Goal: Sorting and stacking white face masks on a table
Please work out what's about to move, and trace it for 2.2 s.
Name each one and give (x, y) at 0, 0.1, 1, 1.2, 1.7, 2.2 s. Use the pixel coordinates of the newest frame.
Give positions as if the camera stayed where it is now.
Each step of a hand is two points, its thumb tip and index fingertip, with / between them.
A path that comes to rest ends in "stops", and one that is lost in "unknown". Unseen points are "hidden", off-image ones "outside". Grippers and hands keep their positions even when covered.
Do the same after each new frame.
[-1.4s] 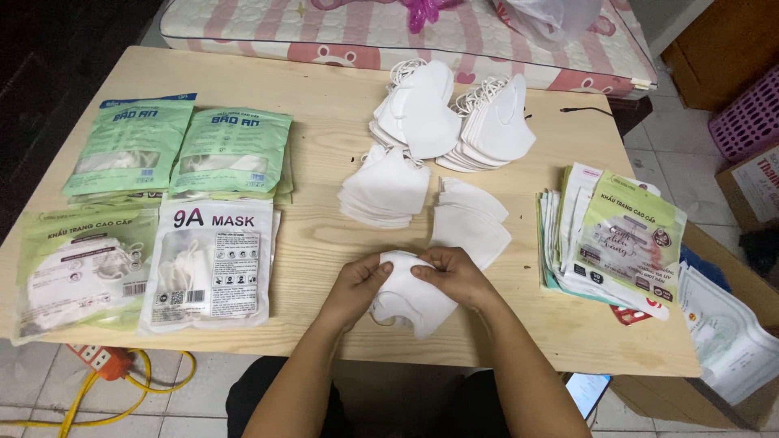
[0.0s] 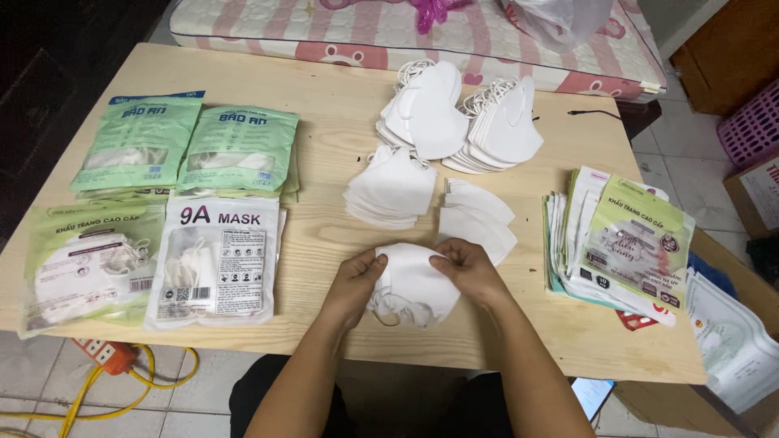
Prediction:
white folded face mask: (478, 232) (478, 232) (465, 241) (470, 242) (415, 279) (415, 278)
right hand: (431, 258)/(432, 253) (429, 261)/(429, 257) (482, 230)/(486, 224) (496, 232)/(500, 227) (427, 263)/(432, 259) (463, 233)/(467, 222)

